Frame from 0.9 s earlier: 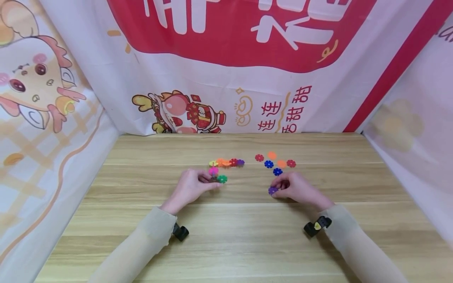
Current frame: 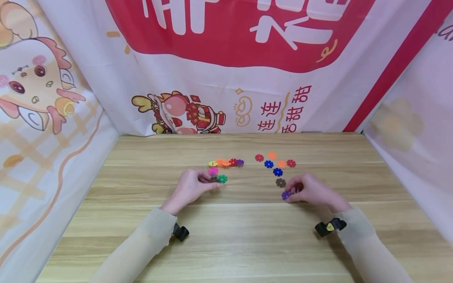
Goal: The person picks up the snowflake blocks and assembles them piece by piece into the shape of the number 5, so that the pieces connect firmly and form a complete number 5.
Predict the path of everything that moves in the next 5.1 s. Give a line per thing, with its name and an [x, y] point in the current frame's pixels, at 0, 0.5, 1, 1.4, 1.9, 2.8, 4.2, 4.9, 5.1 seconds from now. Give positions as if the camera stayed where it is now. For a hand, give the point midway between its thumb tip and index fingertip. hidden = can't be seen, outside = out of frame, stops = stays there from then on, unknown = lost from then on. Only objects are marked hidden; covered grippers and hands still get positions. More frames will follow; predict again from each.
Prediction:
purple snowflake block: [286, 195] [271, 183] [250, 178] [237, 178] [232, 180] [232, 180] [238, 178] [235, 178] [234, 179]
right hand: [282, 196] [267, 182] [246, 175] [234, 174] [229, 177] stops

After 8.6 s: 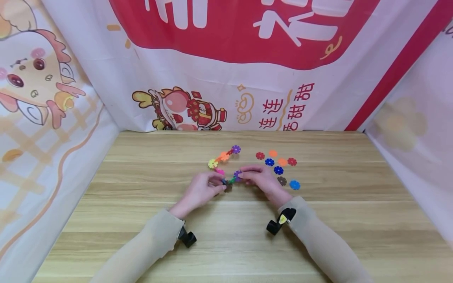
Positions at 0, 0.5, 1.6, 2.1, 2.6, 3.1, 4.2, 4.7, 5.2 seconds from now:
multicolored snowflake block assembly: [220, 172] [224, 188] [231, 188] [235, 182] [239, 183] [237, 187] [237, 192] stops
purple snowflake block: [238, 175] [241, 175] [238, 167] [239, 163] [241, 162] [243, 166] [244, 170] stops
light blue snowflake block: [294, 185] [294, 185] [294, 185] [294, 186] [289, 179] [265, 164] [252, 161] stops
left hand: [222, 183] [229, 176] [233, 170] [233, 165] [234, 165] [237, 166] [239, 169] stops
right hand: [236, 172] [238, 170] [283, 167] [290, 185] [286, 176] [264, 163] [250, 160] stops

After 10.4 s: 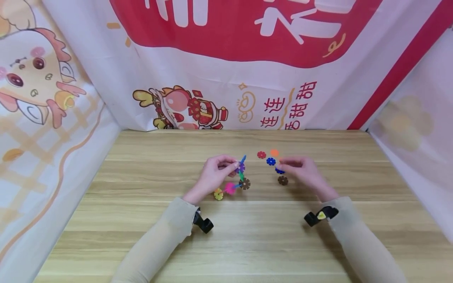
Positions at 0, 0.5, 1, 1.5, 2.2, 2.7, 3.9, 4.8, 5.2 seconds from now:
multicolored snowflake block assembly: [230, 188] [231, 189] [229, 191] [227, 192] [225, 193] [230, 195] [256, 202] stops
purple snowflake block: [241, 167] [242, 168] [243, 173] [242, 175] [241, 175] [242, 176] [247, 179] stops
light blue snowflake block: [243, 160] [245, 161] [246, 166] [247, 168] [246, 169] stops
brown snowflake block: [282, 180] [283, 181] [266, 164] [255, 161] [251, 163] [250, 161] [243, 163] stops
right hand: [275, 163] [281, 180] [264, 163] [255, 158] [251, 161] [249, 159] [268, 157] [276, 169] [273, 169]

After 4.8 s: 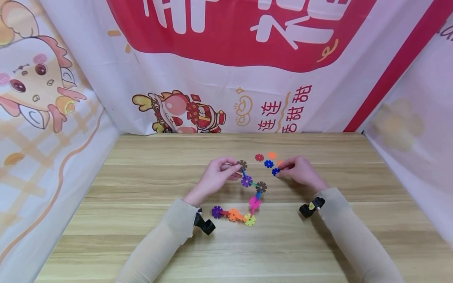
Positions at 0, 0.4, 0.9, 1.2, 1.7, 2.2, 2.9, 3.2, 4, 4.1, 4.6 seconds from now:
dark blue snowflake block: [276, 171] [273, 172] [262, 159] [255, 157] [251, 157] [249, 159] stops
right hand: [274, 171] [270, 171] [260, 158] [255, 155] [251, 155] [248, 156] [244, 156] [247, 153] [265, 162] stops

